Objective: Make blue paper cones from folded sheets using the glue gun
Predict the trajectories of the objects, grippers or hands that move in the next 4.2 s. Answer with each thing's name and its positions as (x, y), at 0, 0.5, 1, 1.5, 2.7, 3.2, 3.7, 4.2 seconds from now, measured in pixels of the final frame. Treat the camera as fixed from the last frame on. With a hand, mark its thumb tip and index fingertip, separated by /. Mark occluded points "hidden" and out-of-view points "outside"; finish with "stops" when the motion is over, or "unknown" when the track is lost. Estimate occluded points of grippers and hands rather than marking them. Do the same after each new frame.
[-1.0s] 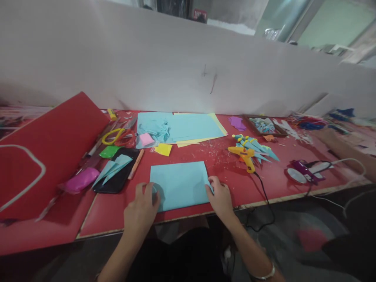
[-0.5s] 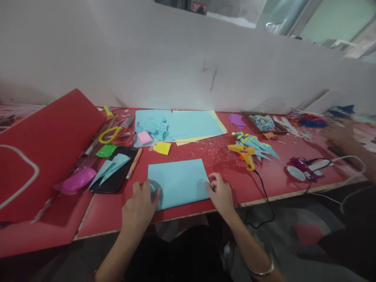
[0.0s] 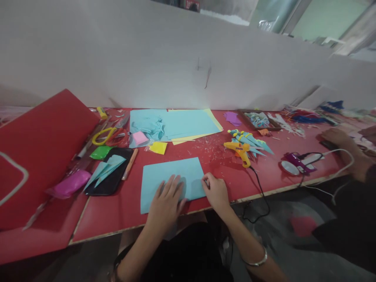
left hand: (184, 196)/(184, 184) (186, 197)/(186, 182) (183, 198)/(184, 181) (173, 199)/(171, 180) (166, 197)/(162, 184) (184, 197)/(178, 180) (184, 199)/(178, 178) (169, 199)/(158, 180)

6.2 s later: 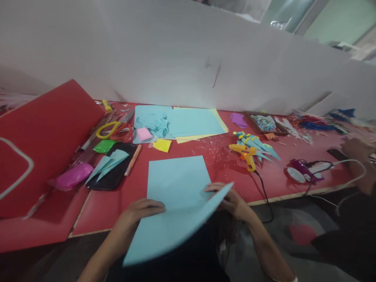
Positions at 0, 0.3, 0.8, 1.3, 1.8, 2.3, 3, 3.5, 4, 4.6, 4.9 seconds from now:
light blue paper sheet: (179, 205) (180, 179) (179, 182) (178, 181) (179, 180) (179, 180) (179, 179) stops
left hand: (158, 208)/(165, 212) (158, 196)/(153, 206) (154, 192)/(148, 205) (151, 191)/(147, 202) (151, 189)/(147, 204) unknown
right hand: (212, 195)/(209, 202) (209, 183)/(211, 194) (206, 181)/(211, 191) (205, 180)/(211, 189) (207, 179)/(211, 186) (208, 178)/(211, 186) (207, 179)/(209, 185) (210, 178)/(210, 171) (210, 177)/(207, 172) (208, 175)/(208, 171) (207, 174)/(207, 171)

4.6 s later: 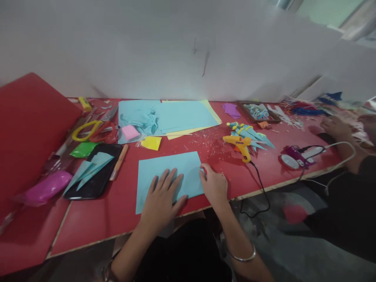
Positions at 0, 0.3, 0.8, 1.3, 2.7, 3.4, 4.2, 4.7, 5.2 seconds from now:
light blue paper sheet: (170, 177) (170, 177) (170, 176) (172, 178) (171, 180) (174, 178) (172, 181) (171, 183) (173, 207)
left hand: (184, 195)/(183, 176) (184, 195)/(183, 175) (180, 194)/(177, 175) (144, 204)/(139, 182) (144, 207)/(142, 186) (142, 210)/(142, 187) (136, 210)/(142, 189) (140, 213)/(143, 190) (182, 226)/(189, 218)
right hand: (202, 172)/(202, 167) (201, 171)/(202, 168) (202, 170)/(203, 167) (204, 171)/(204, 168) (203, 173)/(203, 167) (161, 229)/(160, 205) (214, 204)/(210, 190) (193, 208)/(188, 186) (197, 215)/(190, 211)

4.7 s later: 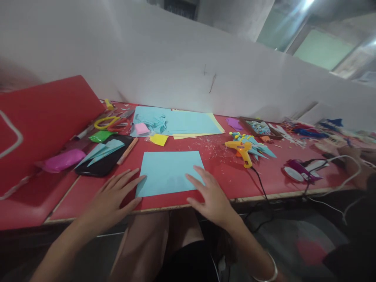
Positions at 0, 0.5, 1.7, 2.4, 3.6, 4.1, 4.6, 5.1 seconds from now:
light blue paper sheet: (172, 172) (171, 192) (181, 188) (179, 192) (170, 205) (171, 197) (161, 214) (187, 206)
left hand: (138, 197)/(144, 177) (178, 210)/(185, 204) unknown
right hand: (190, 197)/(187, 176) (194, 203)/(187, 200) (206, 161)/(207, 170) (186, 163)/(186, 168) (212, 168)/(211, 171) (193, 170)/(193, 173) (179, 180)/(182, 183) (204, 177)/(203, 182)

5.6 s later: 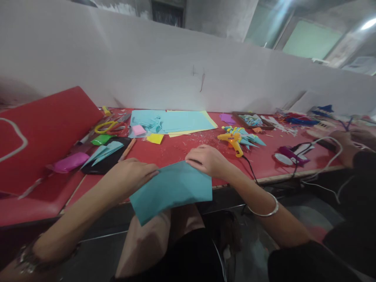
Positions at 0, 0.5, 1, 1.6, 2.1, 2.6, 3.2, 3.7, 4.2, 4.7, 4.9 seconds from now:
light blue paper sheet: (172, 189) (177, 188) (164, 189) (164, 190) (165, 189) (169, 158) (161, 159) (172, 167) (174, 170) (181, 171) (174, 167)
left hand: (159, 173)/(153, 179) (167, 172)/(158, 177) (152, 170)/(149, 175) (155, 168)/(152, 172) (158, 163)/(153, 171) unknown
right hand: (186, 161)/(186, 165) (179, 166)/(177, 172) (201, 159)/(199, 163) (178, 168)/(179, 171) (179, 167)/(181, 174) (197, 149)/(194, 157) (156, 179)/(164, 157) (162, 190)/(170, 163) (166, 175)/(172, 163) (175, 156)/(178, 159) (176, 156)/(179, 159)

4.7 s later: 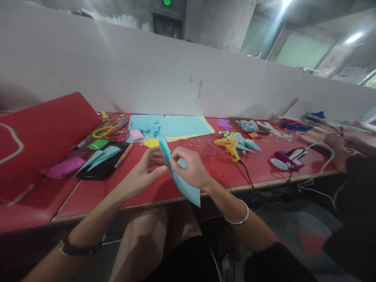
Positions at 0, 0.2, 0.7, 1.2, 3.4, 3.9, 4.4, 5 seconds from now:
light blue paper sheet: (177, 176) (171, 172) (163, 158) (169, 141) (156, 168) (162, 169) (161, 167) (158, 169)
left hand: (166, 165)/(165, 151) (157, 156)/(152, 141) (112, 146)/(118, 138) (150, 110)/(152, 102) (149, 121)/(138, 133) (134, 126)/(127, 137) (128, 147)/(125, 154) (111, 148)/(113, 151)
right hand: (172, 161)/(175, 164) (173, 161)/(175, 164) (201, 137)/(202, 139) (200, 142)/(199, 141) (192, 145)/(198, 158) (198, 145)/(195, 155) (201, 144)/(201, 155) (200, 145)/(203, 155)

